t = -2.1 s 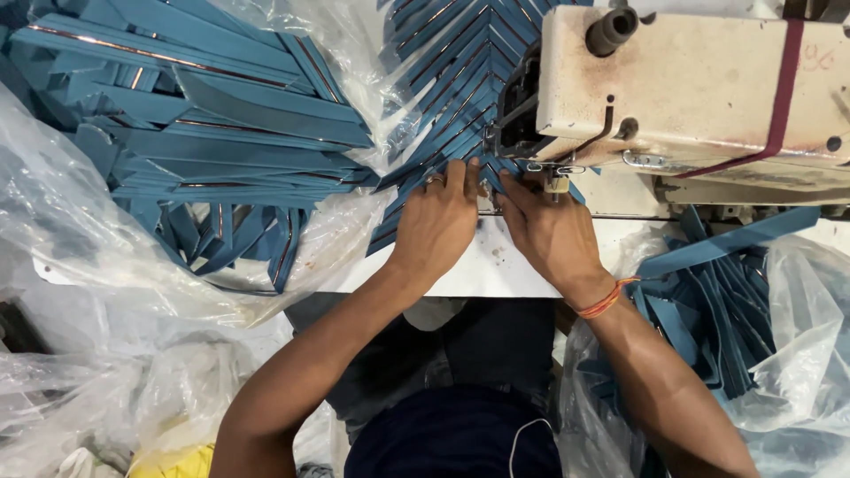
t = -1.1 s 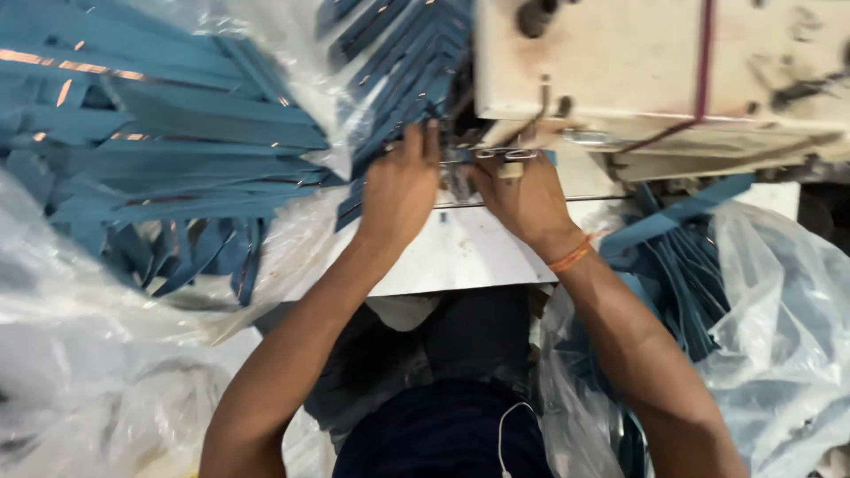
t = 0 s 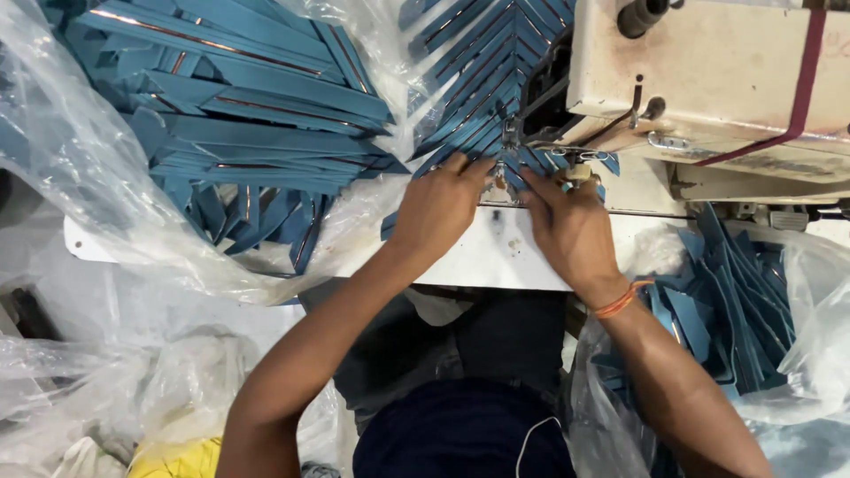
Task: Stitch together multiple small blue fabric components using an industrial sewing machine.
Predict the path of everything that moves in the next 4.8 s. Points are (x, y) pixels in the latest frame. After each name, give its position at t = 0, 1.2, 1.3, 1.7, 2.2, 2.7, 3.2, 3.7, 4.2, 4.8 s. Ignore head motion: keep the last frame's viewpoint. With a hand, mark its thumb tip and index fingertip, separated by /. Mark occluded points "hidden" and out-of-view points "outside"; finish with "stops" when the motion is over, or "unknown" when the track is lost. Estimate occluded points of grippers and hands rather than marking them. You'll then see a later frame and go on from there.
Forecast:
chevron chain of stitched blue strips: (489, 86) (481, 72) (482, 72) (479, 96) (479, 96) (479, 96) (489, 92) (486, 65) (474, 63) (488, 95)
blue fabric strip: (428, 186) (432, 162) (433, 157) hidden hidden hidden hidden hidden hidden hidden
blue fabric strip: (551, 189) (578, 182) (577, 179) hidden hidden hidden hidden hidden hidden hidden
blue fabric strip: hidden hidden hidden hidden (269, 143) (425, 192) (427, 189) (428, 179) (421, 168) hidden
blue fabric strip: hidden hidden hidden hidden (694, 241) (540, 199) (543, 186) (525, 171) (532, 180) hidden
left hand: (486, 184)/(486, 162) (477, 164)/(485, 127) (476, 159)/(486, 121) (383, 123)/(390, 99) (365, 142)/(370, 117) (465, 196)/(483, 159) (482, 187)/(485, 159) (471, 180)/(473, 143) (465, 166)/(468, 130) (315, 133)/(315, 130)
right hand: (529, 197)/(525, 173) (525, 171)/(522, 155) (525, 170)/(522, 157) (665, 218)/(673, 215) (712, 243)/(715, 238) (525, 211)/(524, 182) (517, 192)/(514, 166) (511, 182)/(509, 156) (515, 180)/(521, 156) (696, 285)/(701, 276)

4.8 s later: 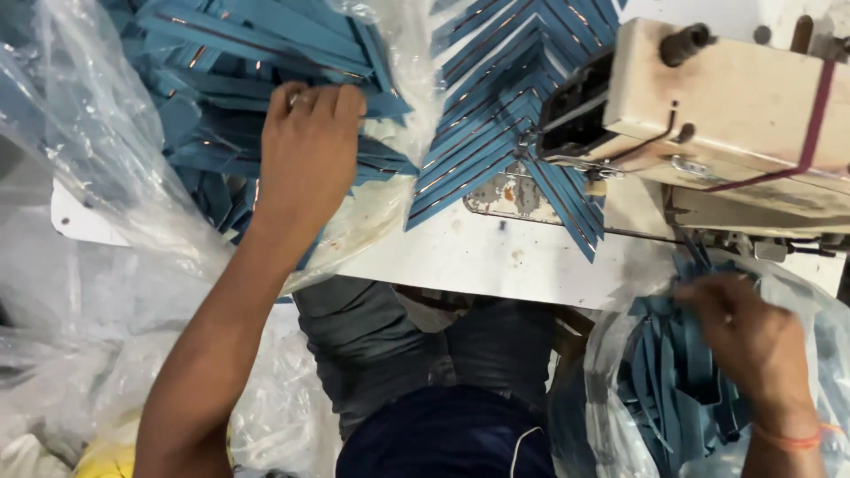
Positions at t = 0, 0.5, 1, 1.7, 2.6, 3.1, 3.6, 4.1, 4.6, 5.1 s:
chevron chain of stitched blue strips: (511, 106) (511, 106) (511, 106) (519, 98) (515, 84) (526, 122) (526, 122) (526, 122) (526, 122) (519, 112)
blue fabric strip: (286, 96) (483, 190) (469, 189) (465, 191) (463, 177) (484, 196) (484, 196) (484, 196) hidden hidden
blue fabric strip: (693, 272) (581, 210) (564, 201) (569, 199) (579, 195) (573, 206) (573, 206) (573, 206) hidden hidden
blue fabric strip: hidden hidden hidden hidden hidden hidden (338, 115) (402, 138) (448, 216) (453, 207)
blue fabric strip: hidden hidden hidden hidden hidden hidden (671, 345) (615, 247) (557, 210) (556, 211)
left hand: (351, 118)/(351, 115) (500, 197)/(508, 174) (502, 189)/(507, 164) (498, 189)/(509, 159) (492, 177)/(509, 136) (403, 145)/(399, 134) (369, 151)/(365, 116) (405, 154)/(429, 120) (497, 204)/(516, 168) (500, 193)/(513, 158)
right hand: (692, 294)/(695, 286) (581, 222)/(577, 198) (545, 213)/(544, 190) (541, 201)/(539, 177) (541, 175)/(539, 163) (672, 295)/(682, 289) (668, 355)/(678, 351) (629, 273)/(620, 229) (545, 209)/(550, 182) (541, 202)/(546, 171)

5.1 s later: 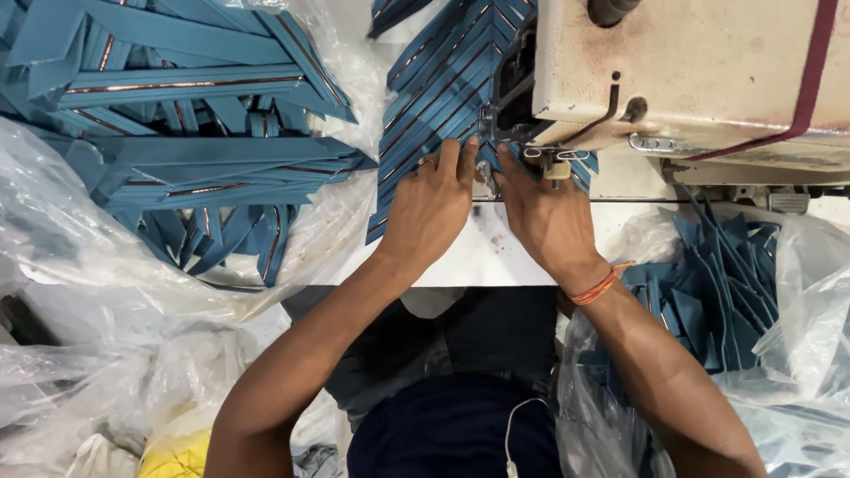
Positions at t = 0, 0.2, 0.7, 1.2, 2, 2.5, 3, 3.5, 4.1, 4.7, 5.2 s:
chevron chain of stitched blue strips: (454, 86) (451, 82) (446, 73) (456, 97) (456, 97) (459, 87) (457, 79) (453, 66) (449, 109) (449, 109) (442, 92)
blue fabric strip: (405, 199) (404, 192) (400, 178) (429, 177) hidden hidden hidden hidden hidden hidden hidden
blue fabric strip: (531, 186) (533, 183) (542, 172) (537, 189) hidden hidden hidden hidden hidden hidden hidden
blue fabric strip: hidden hidden hidden (274, 118) (397, 217) (406, 207) (406, 191) (408, 179) (423, 190) hidden hidden
blue fabric strip: hidden hidden hidden (648, 334) (531, 193) (527, 189) (531, 176) (544, 168) (537, 193) hidden hidden
blue fabric strip: hidden hidden hidden hidden (282, 152) (282, 152) (282, 152) (282, 152) (287, 149) (397, 207) (397, 208)
blue fabric strip: hidden hidden hidden hidden hidden hidden hidden hidden (651, 284) (527, 200) (524, 191)
left hand: (456, 178)/(465, 137) (453, 169)/(465, 130) (455, 158)/(460, 113) (313, 164)/(305, 149) (460, 192)/(472, 157) (463, 181)/(471, 144) (469, 164)/(471, 136) (466, 146)/(470, 115) (336, 151)/(329, 141) (457, 186)/(467, 157) (459, 178)/(461, 147)
right hand: (502, 183)/(503, 148) (500, 176)/(502, 147) (496, 161)/(499, 147) (645, 341)/(680, 341) (512, 205)/(513, 173) (510, 196)/(508, 170) (510, 180)/(506, 156) (514, 166)/(508, 153) (648, 291)/(648, 272) (503, 194)/(509, 178) (501, 191)/(499, 163)

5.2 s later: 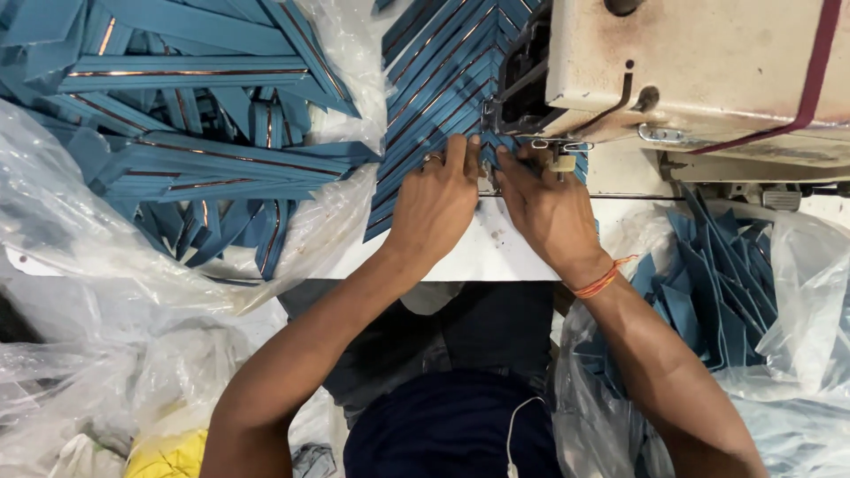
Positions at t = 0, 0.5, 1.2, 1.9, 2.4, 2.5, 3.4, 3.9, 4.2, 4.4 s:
chevron chain of stitched blue strips: (452, 77) (457, 69) (454, 70) (455, 96) (455, 96) (455, 96) (458, 79) (451, 74) (451, 67) (454, 65)
blue fabric strip: (401, 197) (404, 183) (416, 157) (430, 174) hidden hidden hidden hidden hidden hidden
blue fabric strip: (529, 179) (540, 169) (545, 169) (549, 181) hidden hidden hidden hidden hidden hidden
blue fabric strip: hidden hidden hidden (262, 154) (338, 158) (397, 169) (403, 197) (402, 183) (406, 173) (409, 161)
blue fabric strip: hidden hidden hidden (674, 282) (541, 203) (528, 194) (531, 178) (531, 169) (534, 162) (523, 165)
left hand: (463, 167)/(466, 136) (464, 156)/(467, 124) (451, 151)/(452, 126) (313, 207)/(318, 166) (408, 185)/(406, 147) (467, 193)/(463, 156) (457, 176)/(470, 135) (457, 159)/(469, 120) (457, 154)/(465, 113) (465, 161)/(460, 119)
right hand: (505, 180)/(503, 153) (503, 164)/(503, 140) (544, 171)/(572, 163) (691, 307)/(701, 298) (532, 221)/(529, 185) (509, 207)/(514, 167) (506, 183)/(507, 157) (506, 166)/(505, 147) (501, 160)/(506, 147) (509, 179)/(517, 147)

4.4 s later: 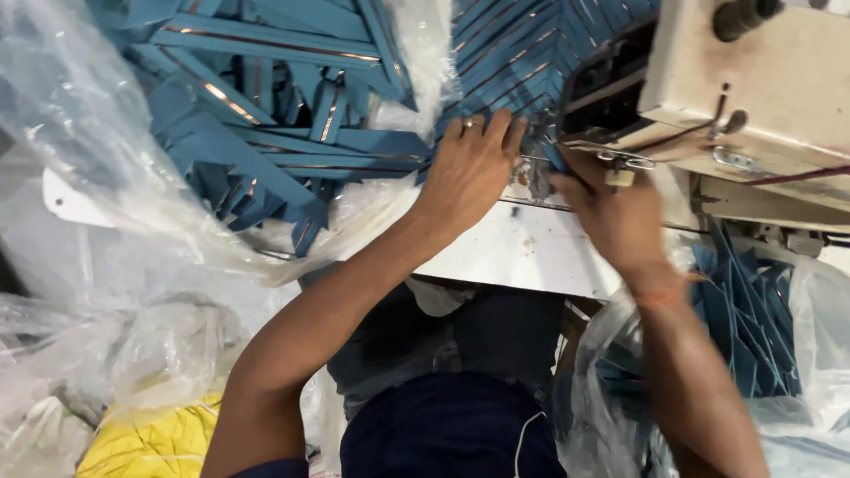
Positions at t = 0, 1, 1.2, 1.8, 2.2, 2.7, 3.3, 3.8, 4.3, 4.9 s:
chevron chain of stitched blue strips: (525, 64) (525, 83) (525, 83) (523, 79) (521, 78) (518, 69) (520, 66) (525, 94) stops
blue fabric strip: hidden (449, 181) (442, 197) (448, 191) (449, 187) (451, 173) (460, 146) (481, 167) hidden hidden
blue fabric strip: hidden (588, 216) (571, 201) (578, 217) (579, 213) (587, 199) (583, 186) (576, 194) hidden hidden
blue fabric strip: hidden hidden hidden hidden hidden hidden hidden (310, 151) (355, 163) (469, 187)
blue fabric strip: hidden hidden hidden hidden hidden hidden hidden (721, 295) (725, 314) (605, 202)
left hand: (513, 159)/(515, 118) (503, 185)/(546, 146) (497, 192)/(521, 157) (505, 184)/(518, 151) (508, 172)/(517, 144) (509, 156)/(518, 131) (505, 149)/(517, 118) (358, 191)/(359, 157) (365, 175)/(364, 160) (469, 201)/(510, 164)
right hand: (556, 182)/(567, 152) (585, 224)/(589, 186) (556, 198)/(568, 171) (551, 193)/(553, 165) (550, 186)/(549, 159) (551, 170)/(551, 148) (571, 171)/(587, 169) (708, 305)/(729, 310) (713, 313)/(726, 313) (602, 231)/(606, 202)

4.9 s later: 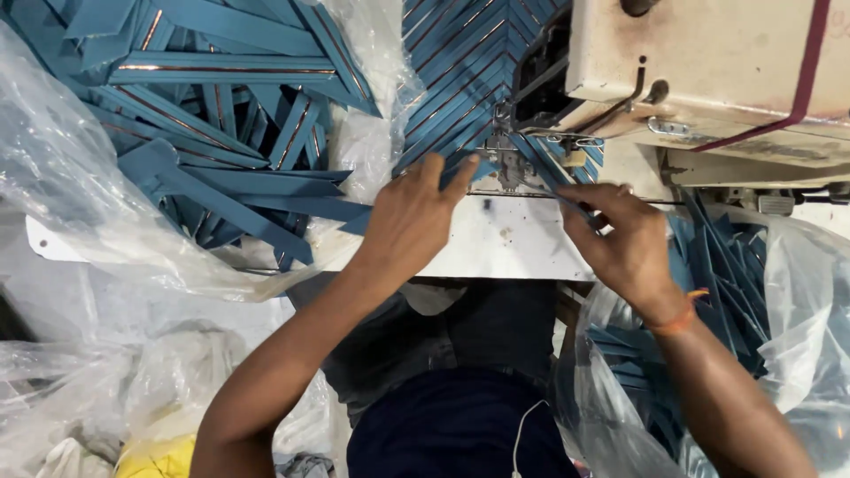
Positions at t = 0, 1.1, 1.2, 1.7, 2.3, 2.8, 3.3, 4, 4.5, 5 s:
chevron chain of stitched blue strips: (471, 80) (479, 65) (484, 60) (482, 40) (477, 55) (473, 66) (475, 46) (472, 32) (468, 26) (472, 78)
blue fabric strip: (564, 186) (539, 182) (539, 181) (537, 178) (540, 177) (541, 175) (538, 164) (532, 159) (529, 157) (535, 174)
left hand: (433, 200)/(469, 158) (463, 184)/(469, 144) (461, 187)/(468, 145) (458, 190)/(465, 143) (465, 181)/(474, 138) (461, 179)/(476, 137) (464, 167)/(472, 127) (464, 159)/(466, 116) (465, 145)/(462, 108) (325, 189)/(318, 158)
right hand: (565, 214)/(566, 185) (521, 196)/(522, 167) (522, 197)/(523, 168) (518, 195)/(517, 164) (514, 184)/(514, 156) (514, 179)/(513, 152) (511, 174)/(509, 143) (508, 165)/(506, 137) (505, 152)/(504, 131) (653, 239)/(669, 231)

